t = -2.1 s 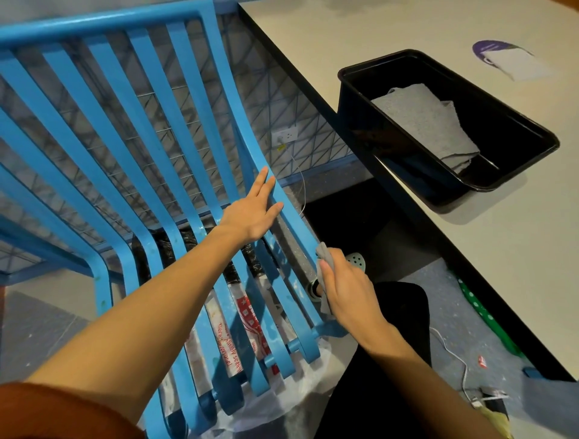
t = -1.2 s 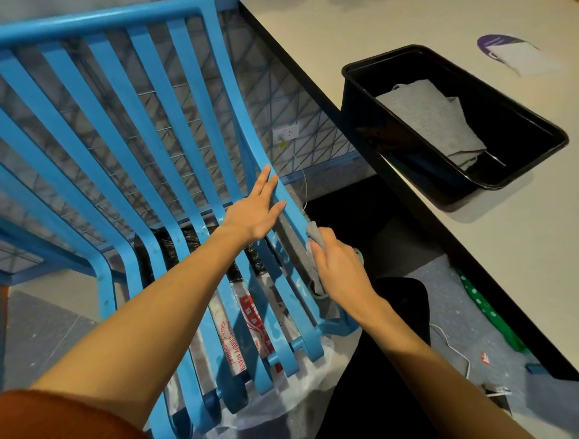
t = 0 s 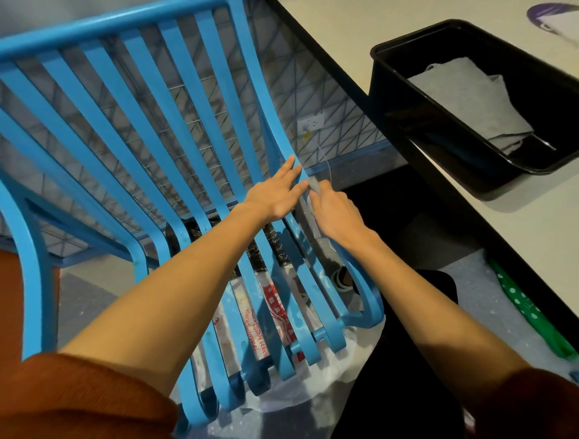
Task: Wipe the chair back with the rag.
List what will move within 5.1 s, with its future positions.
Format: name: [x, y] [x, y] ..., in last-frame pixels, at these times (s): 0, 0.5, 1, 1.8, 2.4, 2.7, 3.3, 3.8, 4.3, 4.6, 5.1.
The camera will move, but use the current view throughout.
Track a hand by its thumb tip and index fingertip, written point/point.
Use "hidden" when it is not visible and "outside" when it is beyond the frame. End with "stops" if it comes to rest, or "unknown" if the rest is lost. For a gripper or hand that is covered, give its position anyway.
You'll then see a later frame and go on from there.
grey cleaning rag: [313, 188] [364, 265] [326, 205] [348, 244] [296, 160] [270, 102] outside hidden hidden hidden outside
left hand: [307, 182]/[301, 162] [306, 185]/[300, 162] [308, 187]/[301, 162] [307, 187]/[300, 162] [289, 154]/[291, 135] [220, 72]/[223, 39] [153, 27]/outside [107, 25]/[99, 5] outside/[5, 30] outside outside
right hand: [313, 189]/[319, 191] [358, 270]/[352, 256] [324, 208]/[331, 210] [343, 248]/[347, 247] [294, 164]/[302, 166] [267, 106]/[272, 110] [220, 2]/outside outside [57, 6]/[61, 3] outside outside

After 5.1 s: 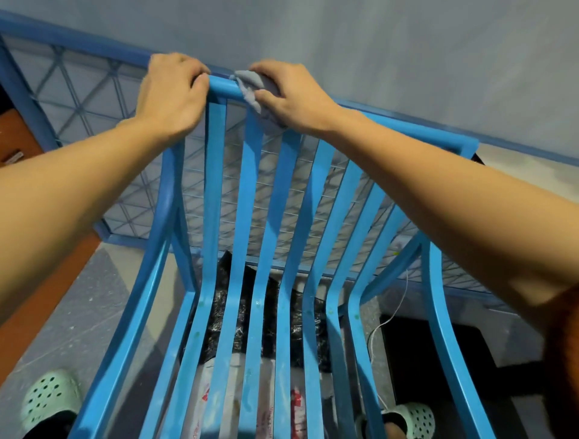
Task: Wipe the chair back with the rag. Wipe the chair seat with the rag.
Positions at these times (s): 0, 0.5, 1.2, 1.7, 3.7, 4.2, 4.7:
grey cleaning rag: [256, 91] [182, 80] [244, 296] outside hidden hidden [191, 305]
left hand: [203, 70]/[204, 76] [180, 108]/[175, 64] [248, 299]/[237, 261] outside/[274, 420] unknown
right hand: [261, 95]/[258, 88] [182, 70]/[189, 64] [255, 294]/[246, 273] [305, 415]/[277, 414] [199, 313]/[190, 304] [223, 299]/[210, 289] [220, 318]/[214, 304]

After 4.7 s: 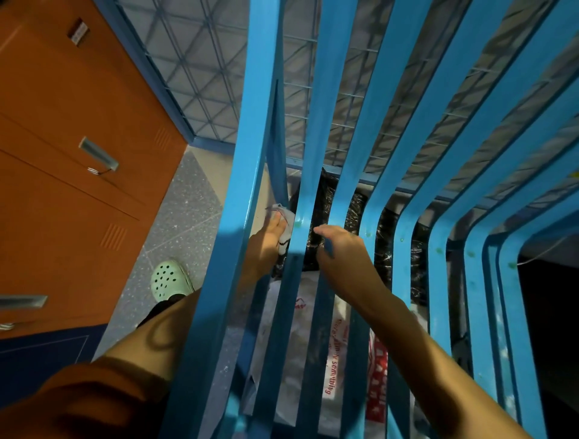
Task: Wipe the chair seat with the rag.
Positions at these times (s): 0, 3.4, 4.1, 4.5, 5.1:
grey cleaning rag: [282, 222] [265, 287] [269, 276] [244, 384] [227, 430]
left hand: [284, 212]/[286, 223] [253, 300]/[263, 296] [268, 289]/[268, 297] [235, 434]/[214, 414] [199, 438]/[206, 435]
right hand: [325, 246]/[315, 227] [290, 296]/[307, 312] [284, 297]/[305, 316] [298, 379]/[292, 344] [305, 424]/[284, 388]

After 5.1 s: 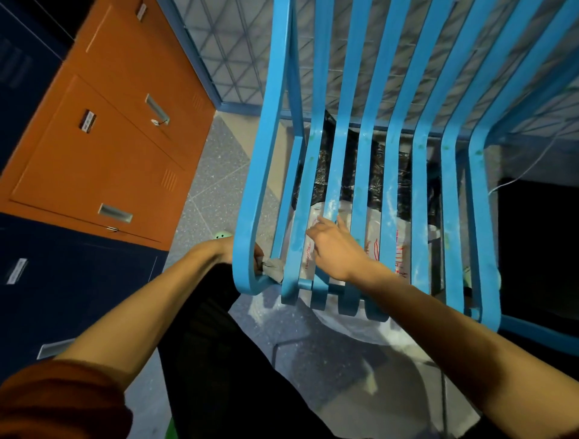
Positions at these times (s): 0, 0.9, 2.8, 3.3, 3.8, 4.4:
grey cleaning rag: [271, 269] [260, 274] hidden [287, 201] [287, 227] [303, 243]
left hand: [253, 272]/[258, 272] [236, 274]/[244, 271] unknown
right hand: [323, 246]/[308, 233] [323, 247]/[312, 242] [327, 173]/[321, 162] [303, 221]/[300, 203] [300, 233]/[299, 215] [300, 268]/[281, 246]

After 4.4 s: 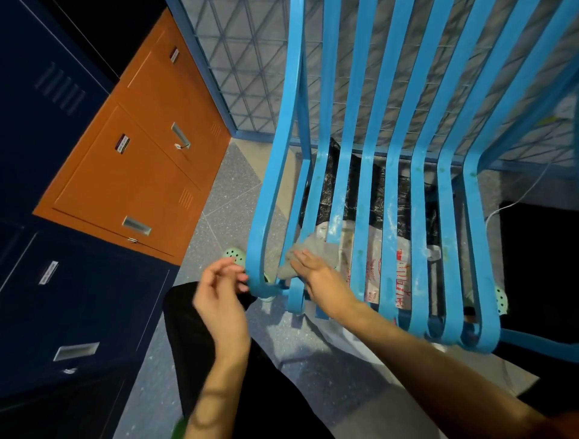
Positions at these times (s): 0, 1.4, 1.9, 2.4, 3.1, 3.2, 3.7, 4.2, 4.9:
grey cleaning rag: [309, 253] [313, 223] [310, 208] [313, 180] [313, 187] [314, 173] [315, 155] [316, 159] [309, 211]
left hand: [230, 272]/[236, 262] [294, 241]/[301, 251] stops
right hand: [306, 277]/[289, 256] [315, 248]/[297, 227] [309, 219]/[295, 214] [316, 194]/[301, 180] [312, 200]/[300, 191] [319, 184]/[304, 184] [318, 168]/[308, 170] [323, 173]/[310, 171] [317, 225]/[297, 220]

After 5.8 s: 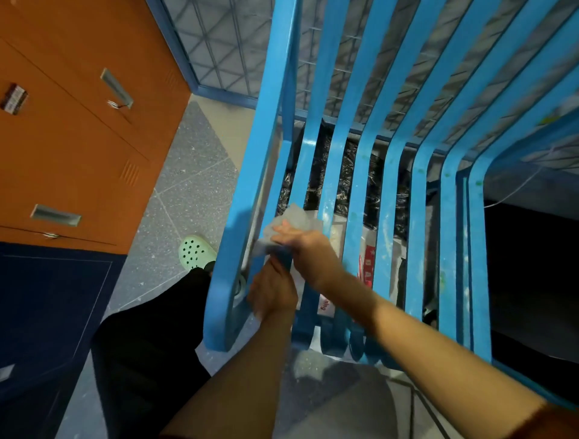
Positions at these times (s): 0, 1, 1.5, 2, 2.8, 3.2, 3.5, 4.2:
grey cleaning rag: [287, 226] [296, 160] [287, 234] [288, 311] [311, 324] [317, 287] [324, 237] [324, 264]
left hand: [274, 253]/[277, 266] [271, 250]/[279, 270] [256, 256]/[259, 255] [262, 268]/[279, 271] [267, 269]/[273, 261] [276, 259]/[279, 259] [285, 245]/[282, 250] [286, 242]/[282, 250]
right hand: [296, 253]/[278, 240] [308, 176]/[289, 171] [286, 260]/[269, 256] [276, 342]/[268, 343] [315, 348]/[293, 326] [321, 306]/[300, 286] [310, 251]/[306, 231] [310, 286]/[301, 264]

